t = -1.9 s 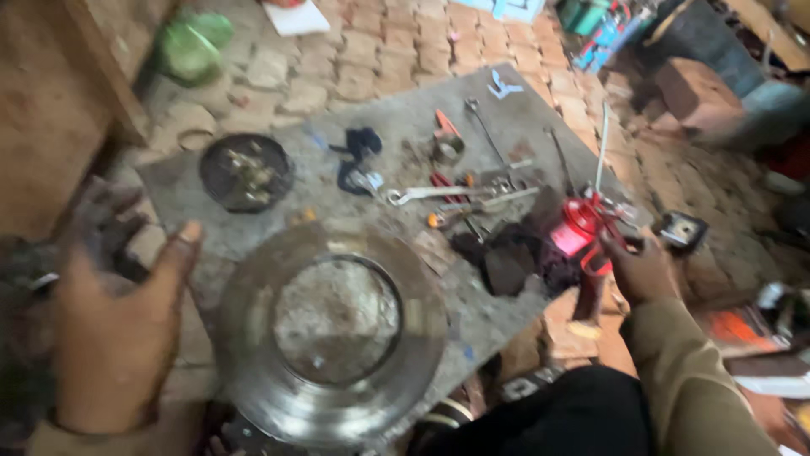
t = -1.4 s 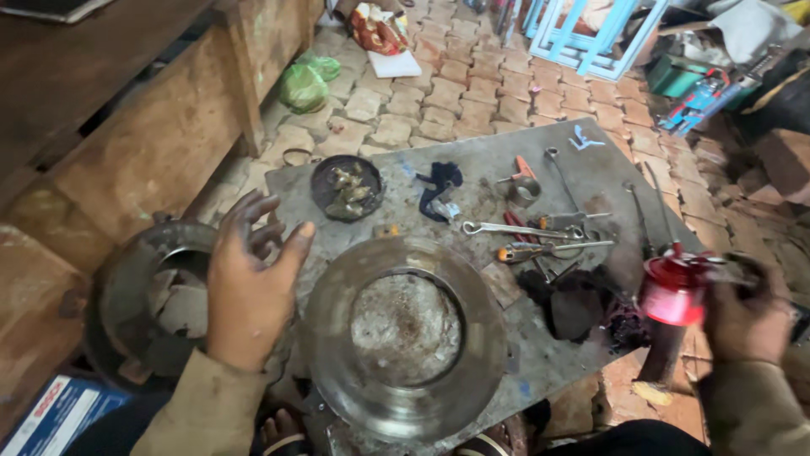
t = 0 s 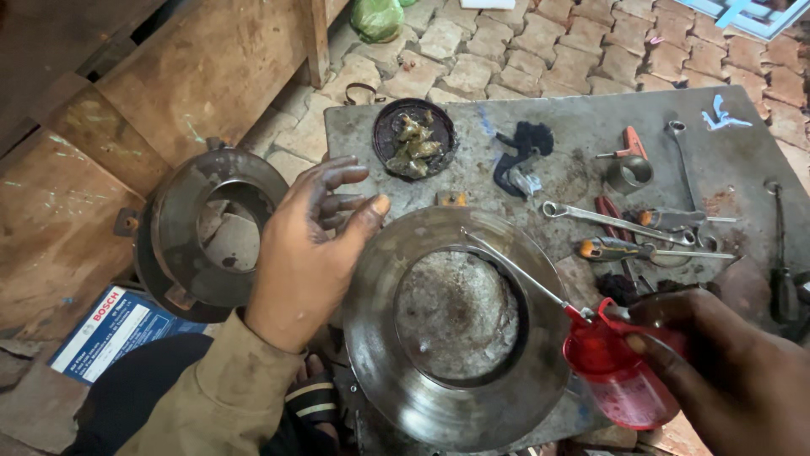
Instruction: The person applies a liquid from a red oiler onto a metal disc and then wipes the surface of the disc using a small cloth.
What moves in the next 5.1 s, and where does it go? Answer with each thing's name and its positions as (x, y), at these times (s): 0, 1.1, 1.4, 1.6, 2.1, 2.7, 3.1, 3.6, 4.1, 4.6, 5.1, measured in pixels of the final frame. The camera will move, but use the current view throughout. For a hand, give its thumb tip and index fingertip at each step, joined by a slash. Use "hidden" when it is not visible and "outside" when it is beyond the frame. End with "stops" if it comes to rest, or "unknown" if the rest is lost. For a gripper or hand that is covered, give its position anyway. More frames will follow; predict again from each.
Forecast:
red oil can: (618, 370) (539, 394) (538, 397) (535, 388) (522, 392) (519, 395) (531, 394) (532, 393) (547, 402) (549, 366) (538, 362)
left hand: (381, 205)/(362, 172) (365, 208)/(345, 171) (366, 206)/(347, 169) stops
right hand: (639, 346)/(639, 324) (579, 370)/(578, 338) (577, 368)/(584, 355) (566, 376)/(573, 333) (558, 400)/(549, 346) (554, 387)/(558, 351) (573, 352)/(593, 353) (591, 358)/(599, 335) (597, 357)/(607, 335) (596, 302)/(621, 305) (594, 309)/(610, 288)

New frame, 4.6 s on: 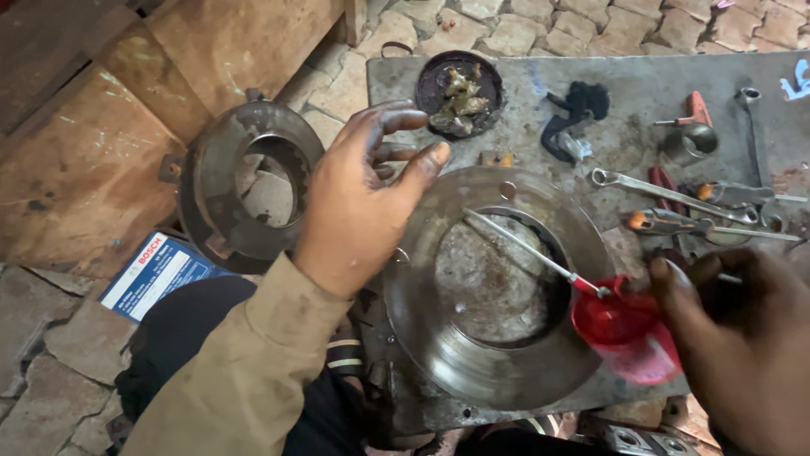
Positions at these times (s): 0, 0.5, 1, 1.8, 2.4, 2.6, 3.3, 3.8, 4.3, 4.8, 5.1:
red oil can: (623, 329) (614, 322) (702, 358) (757, 399) (767, 401) (767, 406) (766, 429) (680, 429) (675, 418) (656, 416) (660, 419)
left hand: (441, 151)/(420, 113) (440, 153)/(418, 115) (446, 154)/(424, 115) (477, 154)/(458, 116) (483, 153)/(461, 117) (482, 153)/(462, 118) (493, 156)/(476, 119) (493, 154)/(473, 116) stops
right hand: (660, 274)/(687, 279) (658, 281)/(678, 261) (772, 284)/(756, 285) outside/(773, 346) outside outside outside (737, 405)/(750, 391) (723, 406)/(735, 384) (696, 410)/(706, 388) (703, 405)/(712, 384)

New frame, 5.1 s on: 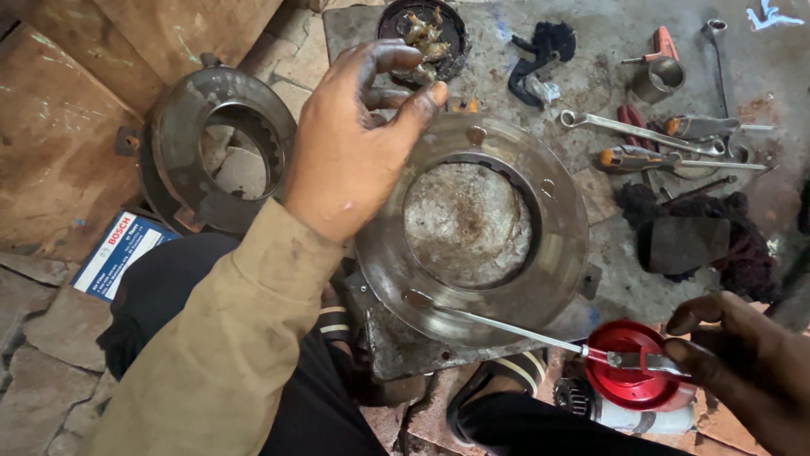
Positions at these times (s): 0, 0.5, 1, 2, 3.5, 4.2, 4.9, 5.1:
red oil can: (634, 366) (721, 386) (725, 394) (694, 329) (579, 258) (575, 259) (612, 254) (716, 243)
left hand: (438, 96)/(413, 59) (443, 97)/(417, 58) (458, 98)/(434, 59) (437, 95)/(411, 56) (348, 98)/(317, 52) stops
right hand: (674, 349)/(684, 329) (746, 364)/(761, 357) (771, 372)/(789, 373) (751, 308)/(768, 318) (612, 212)/(634, 204) (599, 201)/(621, 201) (680, 197)/(689, 188) (796, 207)/(793, 206)

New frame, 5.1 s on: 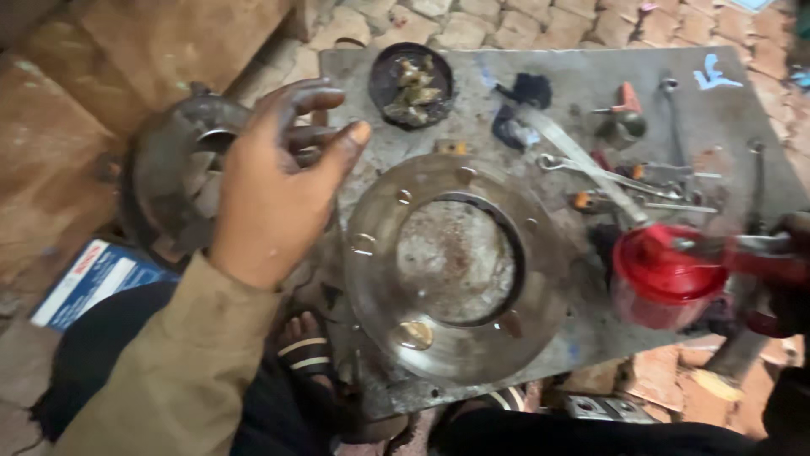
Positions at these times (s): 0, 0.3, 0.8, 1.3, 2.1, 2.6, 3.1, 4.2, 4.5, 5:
red oil can: (667, 275) (780, 271) (771, 229) (729, 226) (746, 238) stops
small dark square cloth: (645, 274) (645, 274) (645, 274) (645, 274) (645, 264) (530, 320) (404, 324) (417, 351) (388, 298) (489, 353)
left hand: (362, 135)/(336, 94) (365, 134)/(342, 91) (373, 130)/(352, 94) (386, 129)/(363, 91) (382, 128)/(357, 83) (367, 128)/(339, 79) (355, 118)/(328, 63) (354, 109)/(322, 63) (349, 108)/(319, 67) (349, 107)/(315, 71)
right hand: (726, 245)/(723, 244) outside outside outside/(798, 241) (650, 273)/(662, 250) (534, 351)/(526, 302) (406, 383)/(401, 338) (427, 389)/(414, 340) (376, 361)/(377, 305) (451, 391)/(493, 324)

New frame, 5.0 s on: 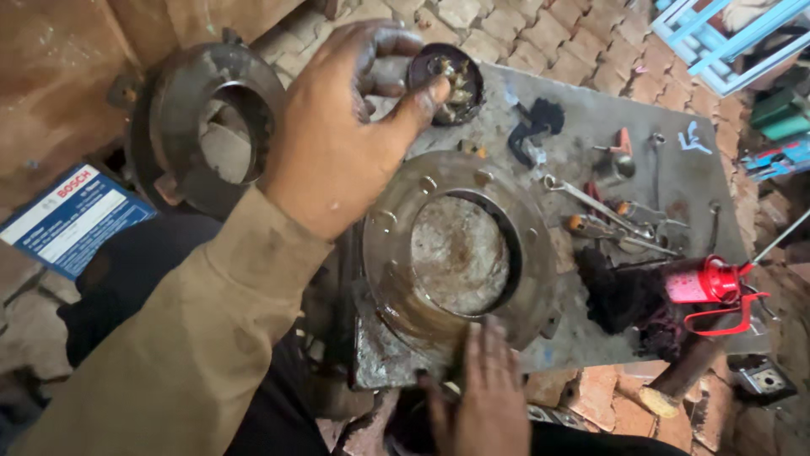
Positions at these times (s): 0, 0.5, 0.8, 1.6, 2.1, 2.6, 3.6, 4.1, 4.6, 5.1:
small dark square cloth: (471, 348) (432, 352) (431, 341) (438, 193) (437, 193) (441, 194) (415, 193) (396, 199) (397, 230) (427, 196)
left hand: (438, 90)/(413, 49) (418, 84)/(390, 44) (408, 81)/(382, 44) (392, 71)/(362, 39) (391, 89)/(367, 75) (388, 99)/(367, 87) (395, 96)/(377, 79) (394, 95)/(397, 116) (404, 96)/(407, 122) (395, 93)/(398, 118)
right hand: (429, 381)/(480, 322) (435, 374)/(428, 345) (415, 369)/(416, 325) (420, 236)/(412, 187) (446, 235)/(426, 168) (455, 213)/(454, 165) (424, 213)/(423, 171) (429, 221)/(414, 181) (424, 242)/(414, 206) (427, 219)/(430, 175)

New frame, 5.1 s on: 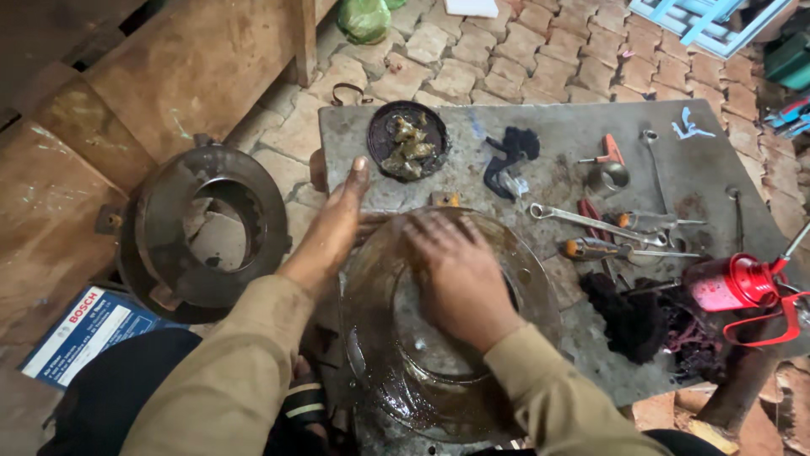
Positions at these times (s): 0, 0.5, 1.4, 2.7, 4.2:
small dark square cloth: (428, 234) (369, 291) (515, 278) (508, 274) (547, 291)
left hand: (357, 164)/(375, 175) (341, 159)/(361, 183) (359, 158)/(378, 169) (379, 163)/(380, 195) (398, 161)/(395, 197)
right hand: (417, 273)/(411, 229) (386, 319)/(357, 278) (516, 303)/(519, 265) (505, 276)/(498, 260) (550, 309)/(549, 281)

